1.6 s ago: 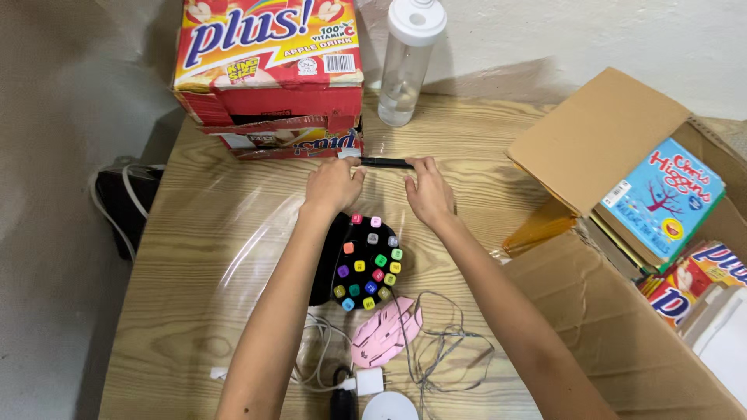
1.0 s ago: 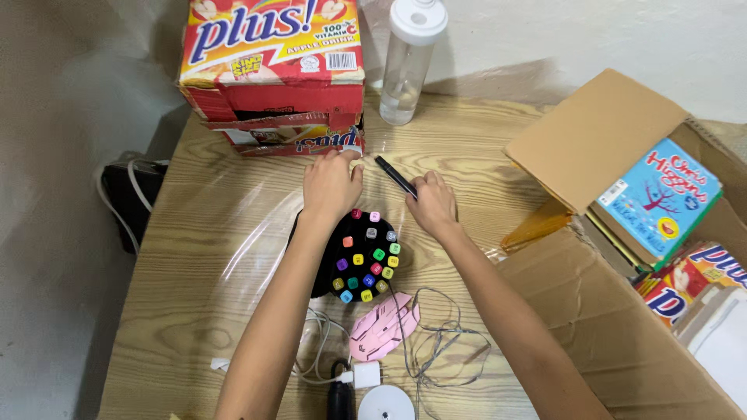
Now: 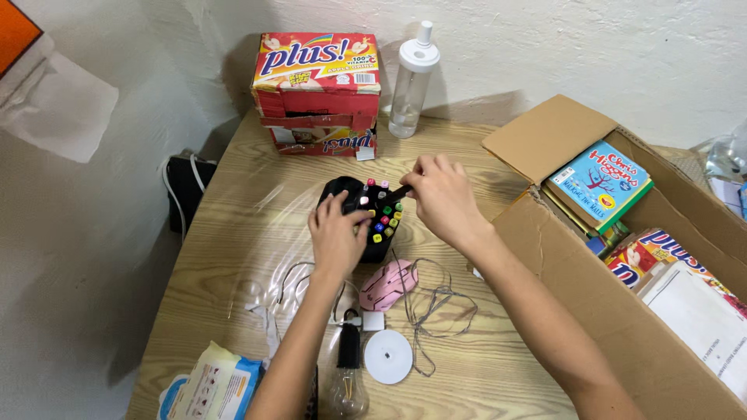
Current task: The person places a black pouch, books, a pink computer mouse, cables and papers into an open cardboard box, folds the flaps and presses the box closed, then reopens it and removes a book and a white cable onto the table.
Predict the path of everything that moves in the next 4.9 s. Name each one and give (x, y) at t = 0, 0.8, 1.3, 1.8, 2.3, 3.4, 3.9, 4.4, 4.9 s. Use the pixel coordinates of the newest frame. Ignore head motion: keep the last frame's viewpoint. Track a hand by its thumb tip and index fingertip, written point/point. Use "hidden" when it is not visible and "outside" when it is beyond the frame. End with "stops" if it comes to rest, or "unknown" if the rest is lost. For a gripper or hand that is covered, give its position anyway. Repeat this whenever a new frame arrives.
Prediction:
black zippered marker pouch: (364, 218) (364, 215) (368, 217) (362, 218) (390, 238) (486, 343) (493, 344) (503, 356) (500, 356)
left hand: (365, 224)/(368, 210) (371, 217)/(372, 192) (340, 231)/(305, 228) (331, 220)/(332, 210) (353, 226)/(347, 214) (466, 329)/(444, 305) (520, 396)/(507, 364) (507, 389)/(500, 367) (504, 383)/(500, 370)
right hand: (414, 192)/(406, 184) (382, 215)/(379, 207) (417, 199)/(417, 190) (400, 206)/(398, 211) (445, 234)/(441, 236) (520, 353)/(519, 315) (506, 343)/(501, 312) (513, 380)/(532, 312) (496, 370)/(511, 304)

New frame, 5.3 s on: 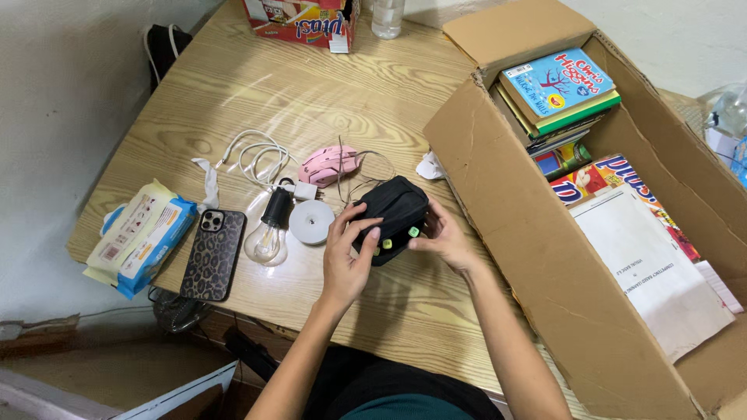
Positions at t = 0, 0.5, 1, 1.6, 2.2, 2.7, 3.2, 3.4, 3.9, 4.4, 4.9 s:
black zippered marker pouch: (391, 217) (393, 219) (399, 205) (389, 205) (401, 209) (397, 209) (393, 211) (388, 211) (387, 207) (378, 201) (385, 198)
left hand: (376, 232)/(378, 222) (394, 256)/(383, 220) (380, 230)/(380, 194) (389, 228)/(337, 192) (403, 181)/(393, 163) (405, 175)/(402, 172) (405, 174)/(396, 171) (396, 164)/(401, 168) (400, 174)/(407, 172) (384, 166)/(390, 165) (377, 153)/(377, 138)
right hand: (407, 249)/(413, 193) (410, 231)/(417, 200) (403, 218)/(419, 191) (408, 224)/(408, 201) (446, 187)/(438, 175) (421, 175)/(406, 174) (419, 192)/(410, 177) (418, 196)/(411, 181) (421, 182)/(426, 179) (441, 213)/(438, 209) (426, 217)/(432, 218)

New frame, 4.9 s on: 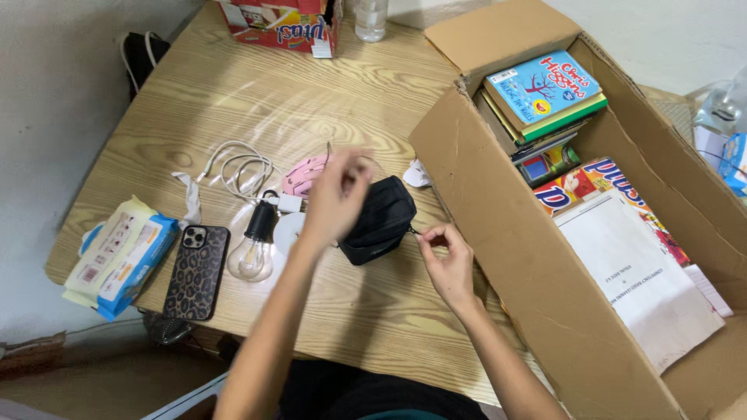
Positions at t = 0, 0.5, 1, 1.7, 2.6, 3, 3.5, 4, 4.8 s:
left hand: (368, 176)/(367, 160) (404, 244)/(406, 244) (400, 242)/(403, 237) (396, 252)/(396, 253) (363, 269)/(361, 263) (337, 260)/(339, 254) (324, 219)/(322, 221) (354, 268)/(317, 217) (367, 255)/(355, 219)
right hand: (420, 237)/(427, 238) (414, 249)/(420, 243) (419, 238)/(418, 233) (418, 223)/(415, 229) (387, 245)/(381, 249) (392, 245)/(390, 257) (387, 248)/(390, 259) (424, 247)/(435, 209) (386, 254)/(403, 226)

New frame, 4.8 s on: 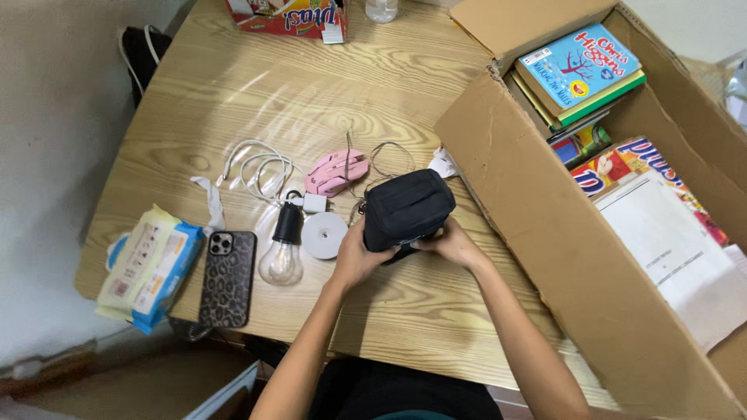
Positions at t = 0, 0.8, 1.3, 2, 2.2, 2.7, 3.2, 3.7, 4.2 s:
black zippered marker pouch: (407, 211) (432, 179) (622, 120) (616, 147) (607, 153) (619, 150) (601, 149) (600, 145) (609, 142)
left hand: (396, 249)/(380, 213) (414, 202)/(415, 194) (590, 130)/(573, 128) (610, 140)/(598, 104) (589, 147)/(590, 115) (588, 170)/(594, 124) (585, 207)/(613, 160) (594, 192)/(612, 150) (580, 129)/(591, 99)
right hand: (411, 246)/(425, 215) (446, 213)/(458, 180) (644, 146)/(626, 133) (619, 160)/(608, 161) (607, 165)/(596, 166) (642, 162)/(686, 142) (615, 145)/(629, 116) (622, 142)/(641, 112) (632, 126)/(663, 83)

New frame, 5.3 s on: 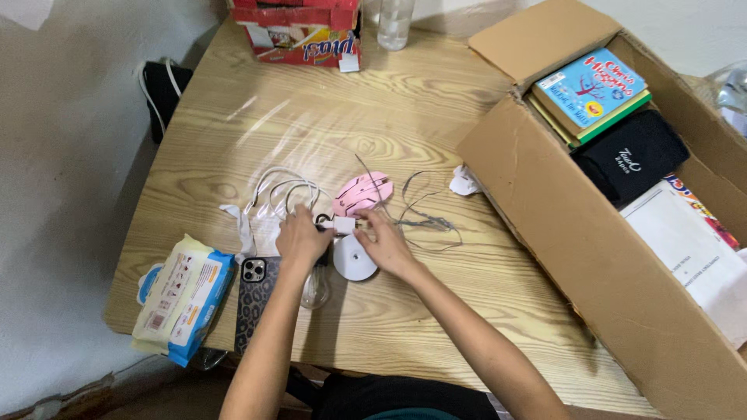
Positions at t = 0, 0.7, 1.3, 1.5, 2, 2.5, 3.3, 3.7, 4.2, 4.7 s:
light bulb with black hook base: (316, 268) (321, 252) (365, 218) (368, 217) stops
left hand: (335, 234)/(307, 216) (319, 224)/(326, 229) (362, 222)/(364, 207) (372, 222)/(370, 205) (363, 213)/(355, 192) stops
right hand: (357, 233)/(359, 212) (342, 245)/(334, 235) (364, 245)/(379, 209) (369, 246)/(384, 209) (384, 253)/(405, 208) (397, 245)/(416, 200) stops

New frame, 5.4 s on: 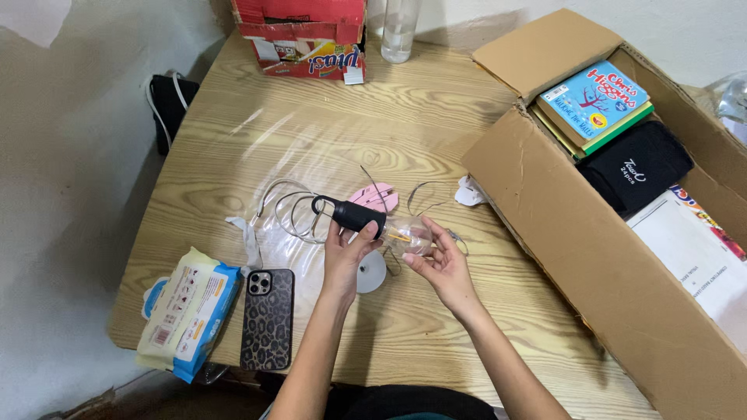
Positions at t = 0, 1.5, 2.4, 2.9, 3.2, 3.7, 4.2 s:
light bulb with black hook base: (382, 226) (606, 190) (544, 186) (538, 186) (571, 175) hidden hidden
left hand: (373, 226)/(359, 207) (579, 175)/(562, 155) (538, 128)/(525, 127) (546, 125)/(540, 122) (557, 125)/(552, 108) (529, 125)/(515, 102) (393, 168)/(373, 138)
right hand: (407, 260)/(423, 217) (635, 238)/(662, 186) (553, 202)/(547, 196) (529, 212)/(535, 194) (557, 203)/(563, 179) (585, 168)/(585, 141) (456, 194)/(453, 178)

